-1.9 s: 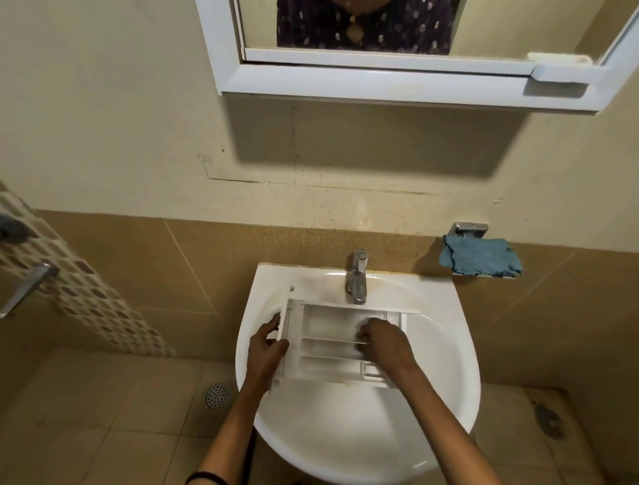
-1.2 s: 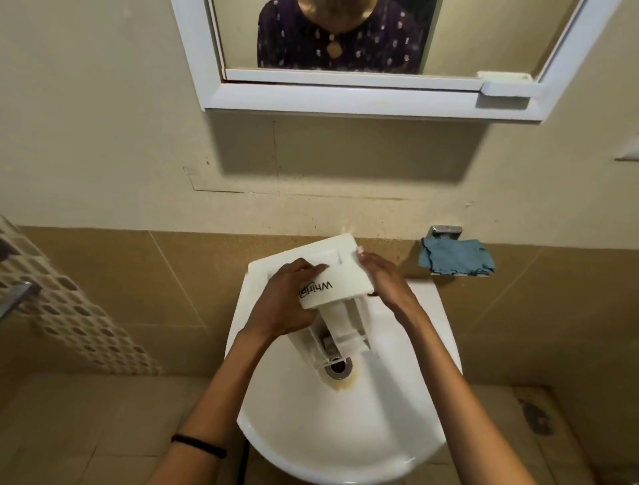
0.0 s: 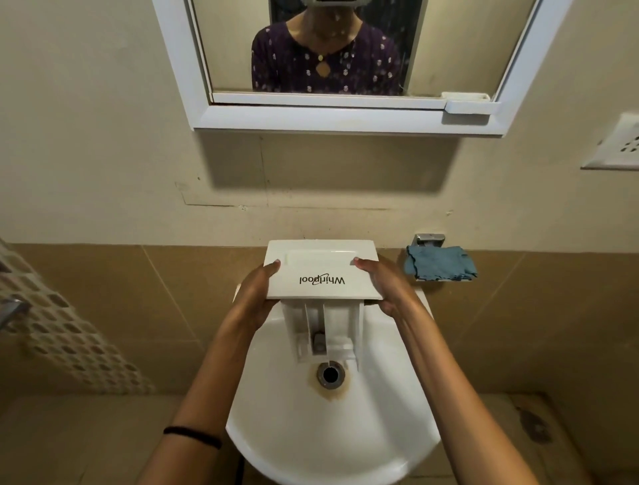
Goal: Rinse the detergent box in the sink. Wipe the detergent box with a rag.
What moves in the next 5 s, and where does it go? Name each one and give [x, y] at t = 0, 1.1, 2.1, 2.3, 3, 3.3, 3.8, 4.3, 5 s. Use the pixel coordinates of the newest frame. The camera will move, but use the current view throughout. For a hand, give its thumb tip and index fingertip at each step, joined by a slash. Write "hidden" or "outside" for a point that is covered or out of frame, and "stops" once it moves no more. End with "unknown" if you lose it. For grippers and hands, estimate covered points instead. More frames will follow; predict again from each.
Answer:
white plastic detergent drawer: [323, 303] [307, 296] outside hidden hidden hidden hidden hidden hidden
left hand: [280, 264]/[286, 265] [258, 261]/[265, 262] unknown
right hand: [350, 261]/[348, 255] [333, 251]/[331, 248] outside unknown

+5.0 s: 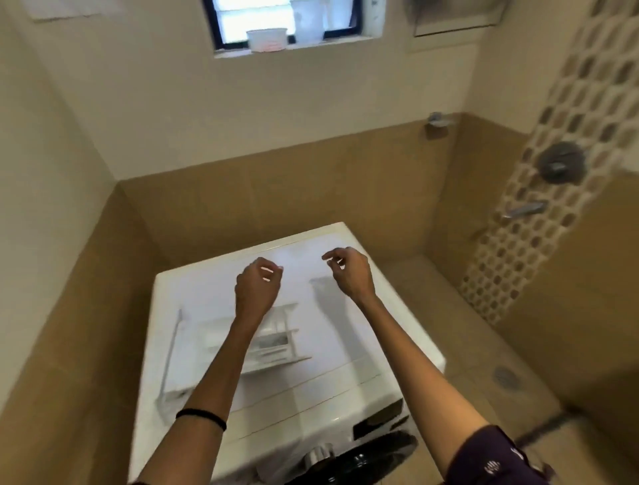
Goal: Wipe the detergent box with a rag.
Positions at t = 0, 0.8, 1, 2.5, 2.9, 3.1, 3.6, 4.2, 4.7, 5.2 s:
blue cloth rag: outside outside outside outside outside outside [624, 305] [251, 342] [255, 329] [250, 335]
left hand: [280, 266]/[277, 272] outside unknown

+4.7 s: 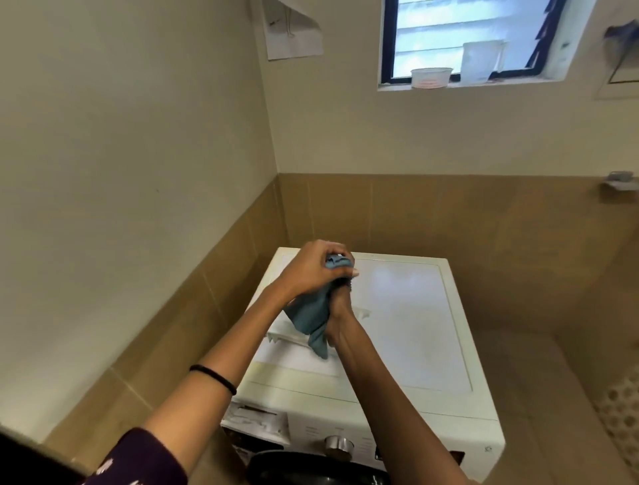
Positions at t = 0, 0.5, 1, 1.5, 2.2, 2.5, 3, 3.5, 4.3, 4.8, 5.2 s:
blue cloth rag: [316, 303] [313, 313] [312, 319] [327, 327] [324, 324] [316, 323] [307, 306] [323, 324] [294, 322] [301, 326] [362, 329]
left hand: [359, 271]/[355, 268] [282, 266]/[278, 271] [279, 284]/[278, 311] stops

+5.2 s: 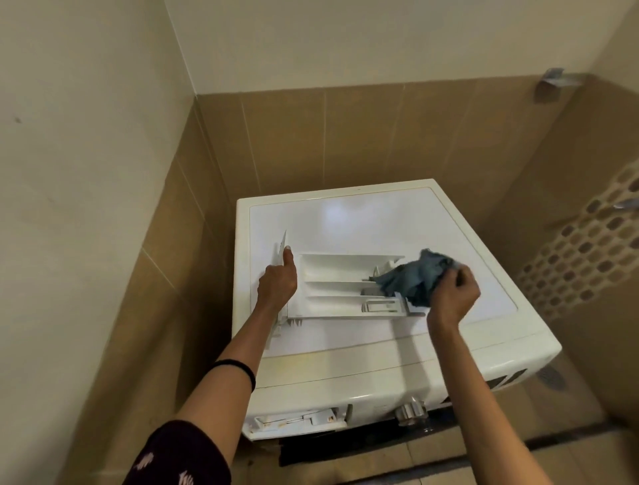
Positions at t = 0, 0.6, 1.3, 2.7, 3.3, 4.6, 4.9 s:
blue cloth rag: [417, 278] [388, 264] [419, 277] [318, 291] [311, 298] [385, 276] [334, 297]
right hand: [450, 272]/[441, 263] [386, 270]/[399, 263] [416, 271]/[427, 261] [317, 308]/[291, 298] [320, 307]/[294, 308] [407, 271]/[391, 273] [346, 313]/[324, 310]

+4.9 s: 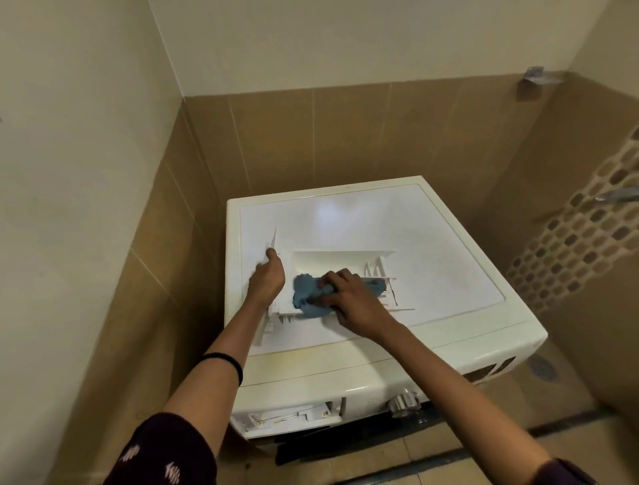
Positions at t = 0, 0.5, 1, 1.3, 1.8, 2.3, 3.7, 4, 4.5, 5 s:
white plastic detergent drawer: [333, 283] [333, 282] [334, 283] [333, 280] [340, 287] [345, 285] [346, 283] [353, 285] stops
blue cloth rag: [324, 293] [389, 283] [391, 277] [387, 224] [329, 252] [387, 253] [429, 274] [375, 260] [387, 244] [433, 286]
left hand: [270, 251]/[267, 268] [270, 250]/[272, 268] [271, 253]/[272, 265] [275, 255]/[278, 259] [260, 238]/[293, 248] [296, 247]/[297, 257] [303, 252]/[273, 234] [302, 250]/[273, 234] [303, 252]/[276, 233] [304, 252]/[278, 234]
right hand: [337, 308]/[315, 306] [405, 293]/[392, 294] [410, 290]/[396, 289] [405, 230]/[385, 218] [307, 257]/[298, 249] [379, 253]/[376, 256] [378, 248]/[374, 244] [305, 258]/[299, 249] [330, 254]/[323, 250] [388, 249]/[389, 256]

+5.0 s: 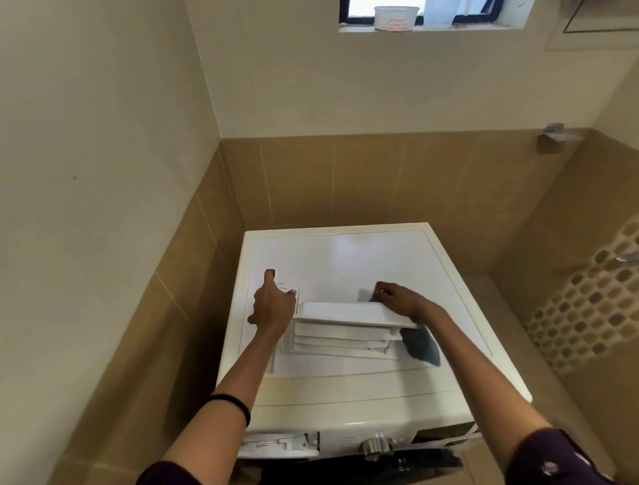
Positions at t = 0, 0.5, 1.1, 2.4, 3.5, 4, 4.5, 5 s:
white plastic detergent drawer: [337, 325] [339, 326] [338, 328] [332, 339] [336, 335] stops
blue cloth rag: [414, 335] [390, 298] [396, 306] [305, 299] [304, 290] [302, 298] [297, 287] [299, 282]
left hand: [295, 292]/[275, 274] [296, 293]/[275, 271] [298, 292]/[278, 272] [278, 265]/[277, 269] [282, 273]/[283, 268] [269, 268]/[278, 269] [273, 268]/[282, 271] [277, 271]/[281, 272]
right hand: [376, 295]/[376, 302] [394, 302]/[381, 299] [394, 305]/[380, 303] [316, 307]/[298, 312] [318, 293]/[300, 294] [306, 301]/[289, 301] [303, 288]/[282, 287] [312, 279]/[301, 287]

